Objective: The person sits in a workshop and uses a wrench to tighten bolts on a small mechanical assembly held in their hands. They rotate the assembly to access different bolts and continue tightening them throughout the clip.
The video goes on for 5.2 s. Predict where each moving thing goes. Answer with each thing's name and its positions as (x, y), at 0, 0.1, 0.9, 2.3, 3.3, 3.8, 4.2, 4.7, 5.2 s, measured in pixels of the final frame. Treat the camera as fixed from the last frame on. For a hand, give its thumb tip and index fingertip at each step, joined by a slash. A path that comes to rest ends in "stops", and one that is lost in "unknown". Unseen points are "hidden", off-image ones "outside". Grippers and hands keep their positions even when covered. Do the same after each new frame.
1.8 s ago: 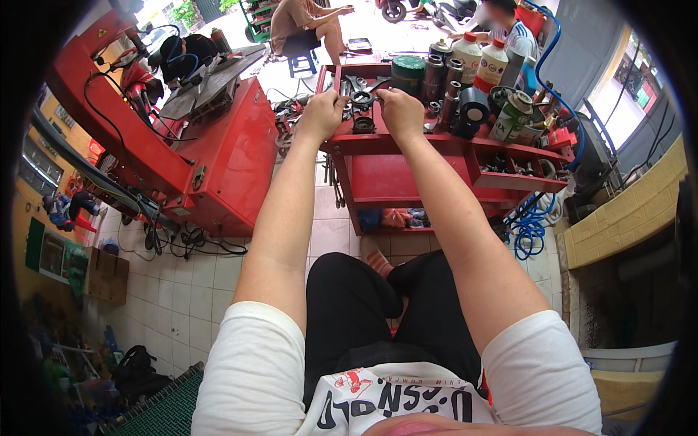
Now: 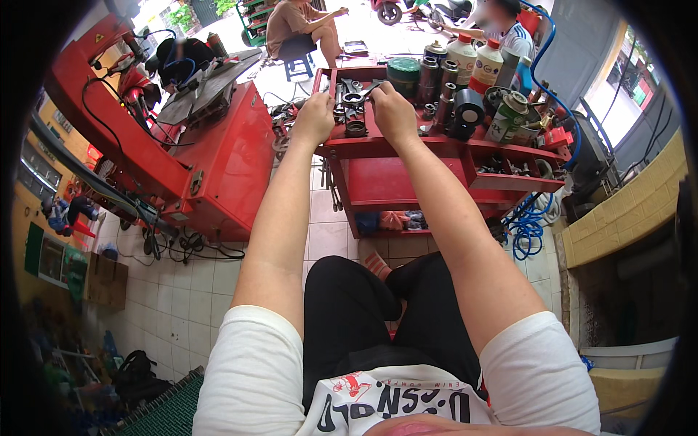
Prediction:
left hand: (334, 99)/(331, 101) (334, 99)/(330, 102) (336, 95)/(331, 108) (347, 117)/(343, 101) (343, 114)/(339, 106) (345, 115)/(337, 108) (348, 117)/(340, 109) stops

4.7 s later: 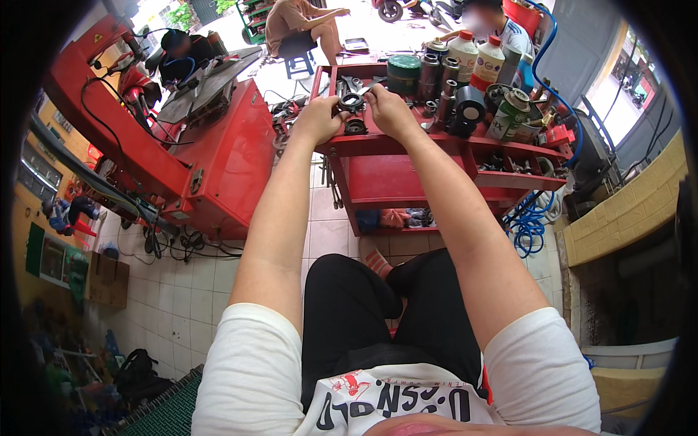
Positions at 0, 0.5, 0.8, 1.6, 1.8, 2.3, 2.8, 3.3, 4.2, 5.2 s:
left hand: (348, 114)/(339, 107) (350, 113)/(338, 110) (350, 113)/(339, 108) (349, 114)/(337, 106) (345, 114)/(337, 105) (356, 119)/(351, 99) (353, 112)/(349, 102) (352, 113)/(351, 100) (359, 104)/(355, 93) (358, 105)/(353, 93)
right hand: (368, 94)/(372, 96) (373, 95)/(372, 86) (371, 99)/(372, 95) (372, 92)/(372, 99) (369, 94)/(371, 99) (367, 101)/(366, 95) (362, 108)/(362, 97) (360, 103)/(367, 107) (366, 99)/(374, 99) (368, 101)/(376, 101)

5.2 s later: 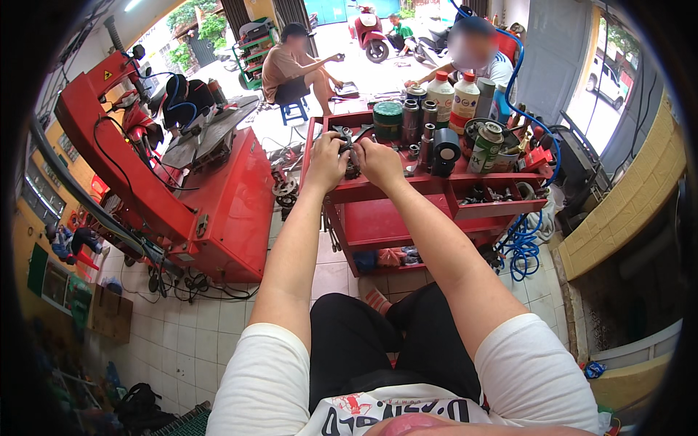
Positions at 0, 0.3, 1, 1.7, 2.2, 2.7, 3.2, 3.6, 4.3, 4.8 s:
dark metal ring-topped assembly: (350, 157) (350, 157) (345, 158) (345, 160) (347, 161) (355, 155) (352, 152) (351, 151) (372, 135) (362, 136)
small steel bolt: hidden hidden (372, 137) (375, 141) (375, 141) (367, 176) stops
left hand: (348, 154)/(343, 144) (349, 153)/(344, 144) (343, 150)/(337, 140) (340, 146)/(331, 141) (350, 151)/(339, 146) (356, 164)/(341, 151) (353, 170)/(337, 147) (348, 165)/(337, 147) (376, 135)/(375, 115) (368, 132)/(367, 115)
right hand: (357, 151)/(363, 149) (356, 148)/(362, 144) (358, 154)/(365, 150) (361, 164)/(370, 161) (360, 164)/(365, 158) (370, 159)/(372, 142) (373, 150)/(366, 133) (370, 151)/(368, 132) (387, 147)/(400, 138) (389, 144)/(393, 140)

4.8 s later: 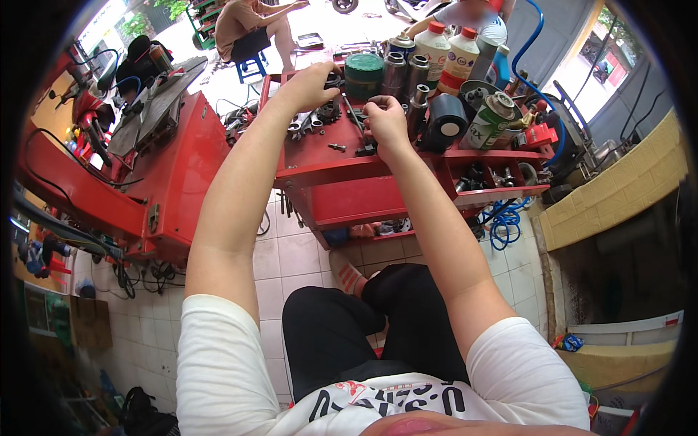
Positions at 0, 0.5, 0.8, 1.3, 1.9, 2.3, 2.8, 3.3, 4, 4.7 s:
left hand: (338, 91)/(338, 71) (334, 99)/(340, 75) (322, 135)/(326, 129) (319, 133)/(322, 128) (308, 162)/(308, 149) (311, 159)/(320, 151) (285, 161)/(295, 162) (291, 162)/(296, 165) (291, 162)/(298, 164) (306, 161)/(306, 153)
right hand: (366, 106)/(370, 101) (364, 108)/(366, 104) (350, 114)/(351, 113) (332, 160)/(329, 146) (327, 149)/(333, 139) (327, 149)/(332, 142) (327, 149)/(330, 141) (330, 146)/(334, 136) (328, 164)/(332, 149) (324, 157)/(325, 149)

